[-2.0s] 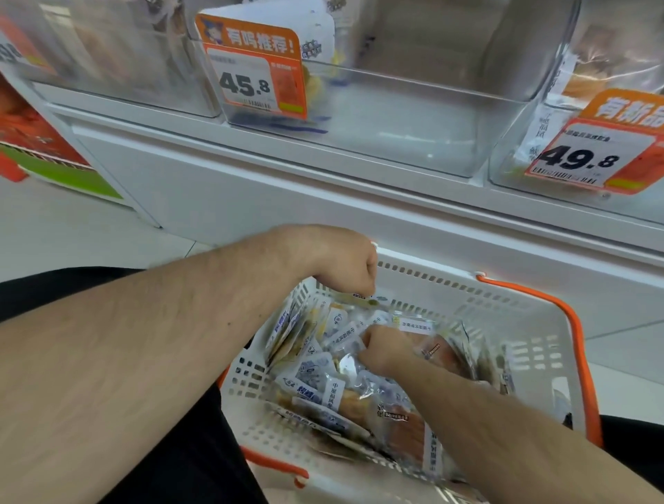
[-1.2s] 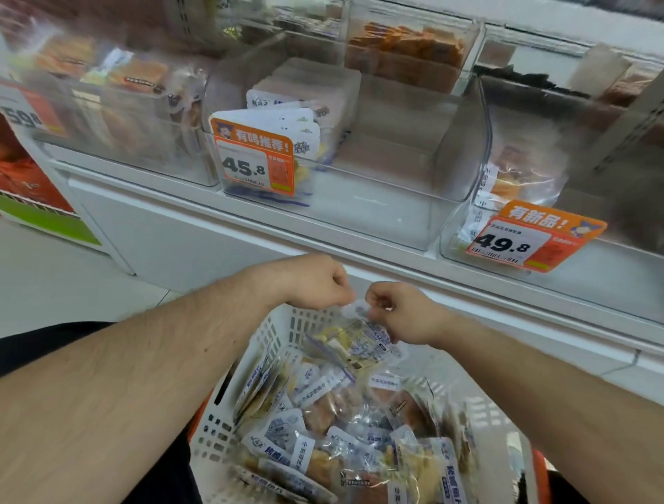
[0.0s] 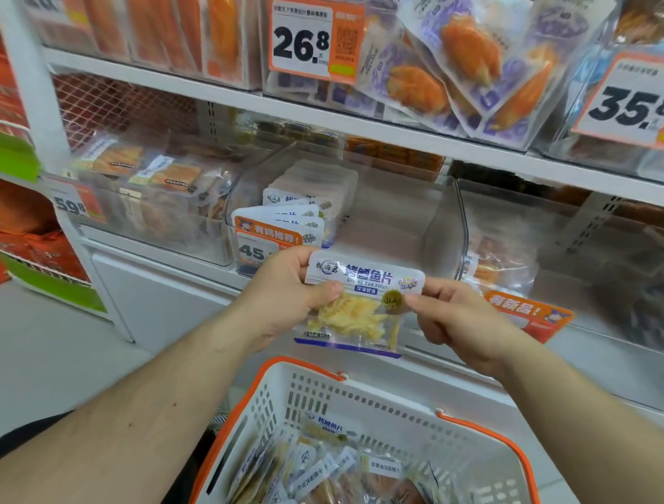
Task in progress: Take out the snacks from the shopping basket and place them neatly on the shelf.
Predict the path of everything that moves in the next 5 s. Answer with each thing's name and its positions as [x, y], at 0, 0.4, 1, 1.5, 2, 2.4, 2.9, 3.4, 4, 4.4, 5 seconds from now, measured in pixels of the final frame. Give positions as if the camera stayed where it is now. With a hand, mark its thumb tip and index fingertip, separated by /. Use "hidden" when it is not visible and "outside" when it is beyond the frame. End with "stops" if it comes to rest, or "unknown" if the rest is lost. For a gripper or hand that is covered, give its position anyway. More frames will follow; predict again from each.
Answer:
cod fillet snack packet: [357, 303] [374, 233] [345, 249] [305, 258] [300, 259] [283, 260] stops
cod fillet snack packet: hidden hidden hidden hidden hidden hidden hidden [291, 503] [369, 435] [353, 432] [364, 341]
left hand: [338, 291]/[344, 268] [322, 245]/[313, 234] [250, 209]/[271, 226] [257, 214]/[277, 229] [278, 228]/[290, 240] [338, 346]/[338, 353] [337, 423]/[331, 425] [342, 414]/[341, 407] [363, 407]/[341, 407] [364, 424]/[362, 408] [349, 354]/[360, 331]
right hand: [394, 299]/[393, 308] [402, 237]/[397, 238] [365, 242]/[366, 252] [321, 241]/[320, 257] [311, 245]/[316, 261] [346, 304]/[340, 312] [311, 495]/[310, 501] [305, 493]/outside [391, 398]/[391, 406] [374, 384]/[369, 400] [400, 340]/[398, 344]

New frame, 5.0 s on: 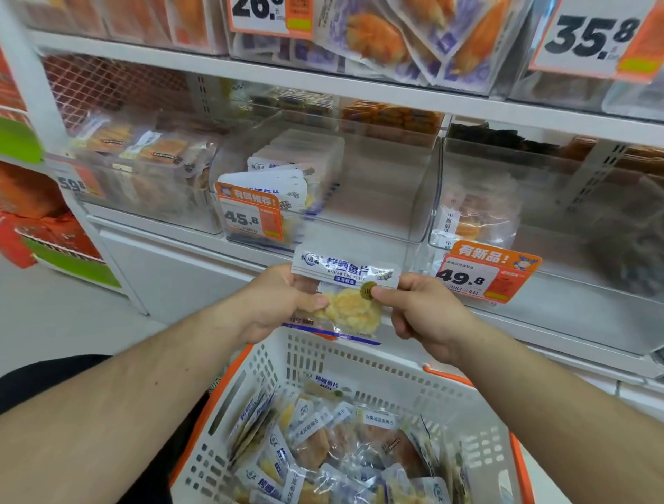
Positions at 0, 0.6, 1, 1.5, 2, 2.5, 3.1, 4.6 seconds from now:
cod fillet snack packet: [342, 296] [363, 173] [333, 210] [294, 219] [283, 211] [267, 221] stops
left hand: [325, 306]/[335, 285] [251, 193]/[270, 208] [259, 193]/[274, 206] [272, 198]/[282, 208] [283, 209]/[291, 218] [314, 319]/[316, 325] [316, 345]/[320, 348] [329, 290]/[333, 273]
right hand: [373, 292]/[370, 295] [384, 164]/[380, 164] [347, 196]/[346, 205] [300, 215]/[296, 227] [285, 217]/[283, 234] [338, 292]/[331, 292] [267, 434]/[280, 436] [389, 289]/[412, 304]

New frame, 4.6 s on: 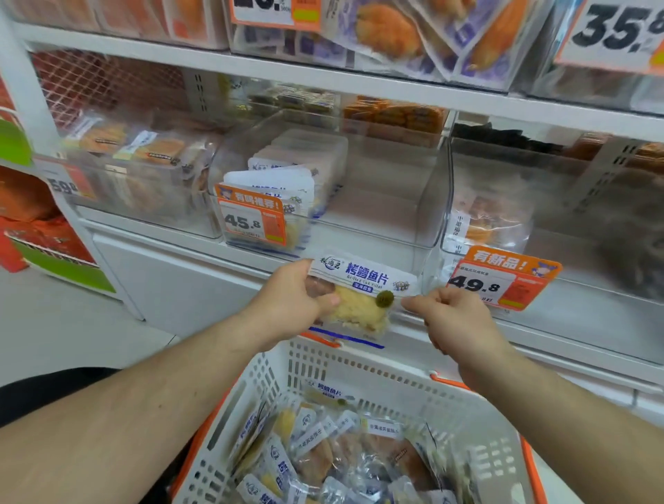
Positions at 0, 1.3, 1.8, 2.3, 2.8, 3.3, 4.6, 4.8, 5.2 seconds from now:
cod fillet snack packet: [358, 299] [339, 192] [290, 219] [273, 222] [266, 225] stops
cod fillet snack packet: hidden hidden hidden hidden hidden hidden [362, 359] [354, 338] [360, 312]
left hand: [336, 298]/[340, 280] [319, 253]/[317, 257] [326, 255]/[325, 260] [328, 263]/[327, 265] [319, 317]/[317, 318] [307, 361]/[300, 354] [367, 394]/[360, 344] [344, 340]/[337, 345] [335, 322]/[338, 306]
right hand: [399, 297]/[424, 313] [359, 181]/[358, 185] [303, 206]/[304, 220] [283, 213]/[279, 233] [322, 258]/[311, 260] [277, 426]/[277, 435] [377, 356]/[374, 364] [380, 325]/[375, 348] [389, 305]/[389, 312]

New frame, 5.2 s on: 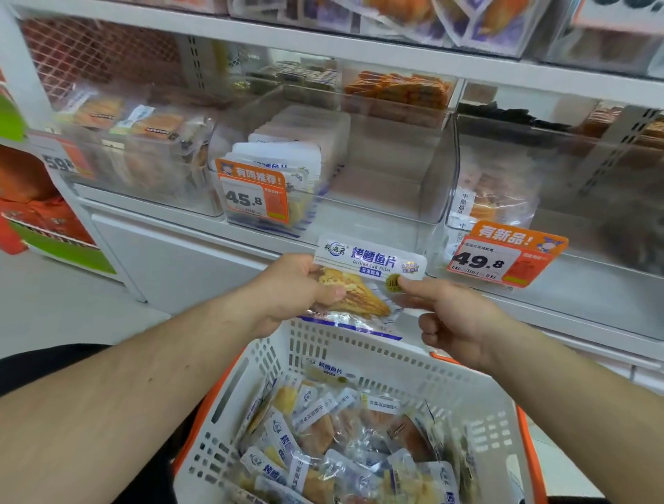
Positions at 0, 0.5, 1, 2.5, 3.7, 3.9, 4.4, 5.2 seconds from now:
cod fillet snack packet: [363, 289] [385, 189] [350, 155] [279, 206] [268, 202] stops
cod fillet snack packet: hidden hidden hidden hidden [264, 410] [276, 393] [349, 345] [359, 289]
left hand: [338, 299]/[341, 283] [324, 246]/[324, 246] [319, 247]/[321, 243] [329, 256]/[335, 254] [319, 335]/[307, 331] [319, 334]/[311, 327] [355, 367]/[347, 322] [336, 281]/[342, 272]
right hand: [393, 282]/[392, 289] [414, 190]/[410, 198] [370, 141]/[364, 156] [290, 189]/[294, 206] [270, 411]/[269, 422] [298, 397]/[295, 407] [359, 351]/[357, 363] [381, 294]/[381, 299]

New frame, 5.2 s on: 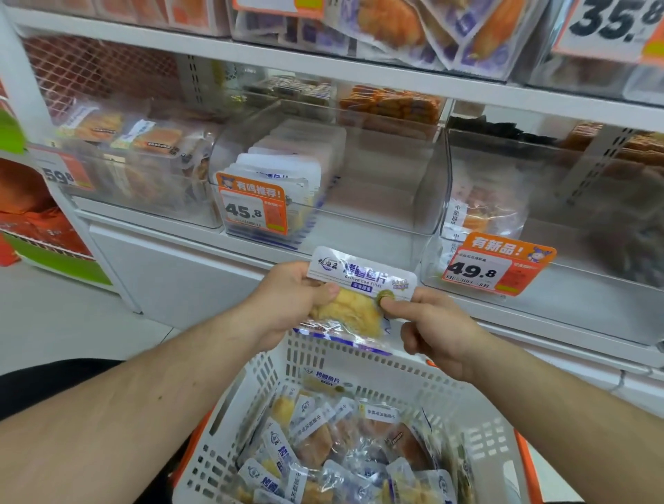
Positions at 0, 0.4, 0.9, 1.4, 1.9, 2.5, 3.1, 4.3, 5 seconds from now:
cod fillet snack packet: [357, 299] [364, 235] [345, 177] [340, 214] [342, 223] [307, 225] [280, 215] [266, 213] [266, 213]
cod fillet snack packet: hidden hidden hidden hidden hidden hidden hidden [270, 414] [336, 357]
left hand: [335, 292]/[341, 282] [293, 216]/[303, 232] [292, 221]/[303, 235] [304, 224]/[313, 237] [311, 230]/[322, 241] [311, 238]/[322, 244] [315, 243]/[324, 247] [322, 333]/[311, 331] [350, 298]/[336, 326]
right hand: [379, 304]/[379, 308] [389, 240]/[386, 245] [359, 172]/[358, 175] [353, 209]/[357, 211] [353, 212]/[362, 219] [341, 209]/[336, 220] [291, 206]/[289, 218] [286, 426]/[260, 415] [343, 326]/[358, 344]

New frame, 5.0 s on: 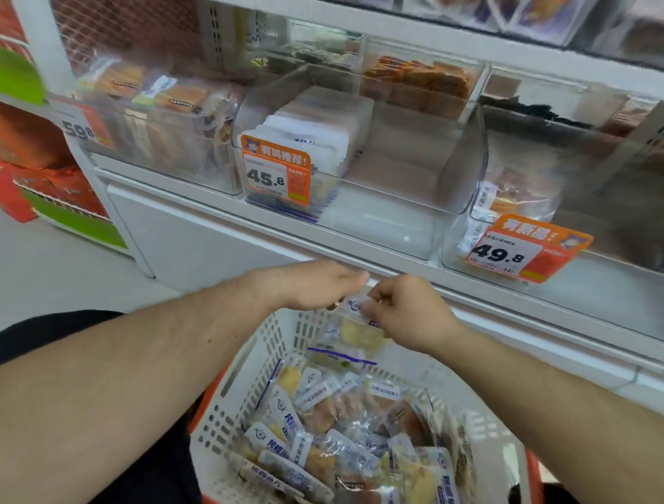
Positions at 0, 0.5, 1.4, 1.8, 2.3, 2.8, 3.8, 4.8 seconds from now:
cod fillet snack packet: [353, 330] [374, 328] [354, 254] [382, 135] [358, 170] [349, 197] [307, 186] [287, 188]
left hand: [371, 273]/[353, 301] [364, 279]/[323, 286] [331, 236]/[344, 221] [312, 199]/[320, 199] [319, 204]/[325, 202] [331, 208]/[338, 206] [330, 207]/[337, 207] [334, 286]/[335, 289]
right hand: [361, 301]/[376, 319] [374, 293]/[414, 302] [380, 247]/[380, 259] [405, 121]/[400, 124] [378, 146]/[379, 152] [373, 181]/[379, 199] [330, 173]/[332, 191] [349, 258]/[347, 264]

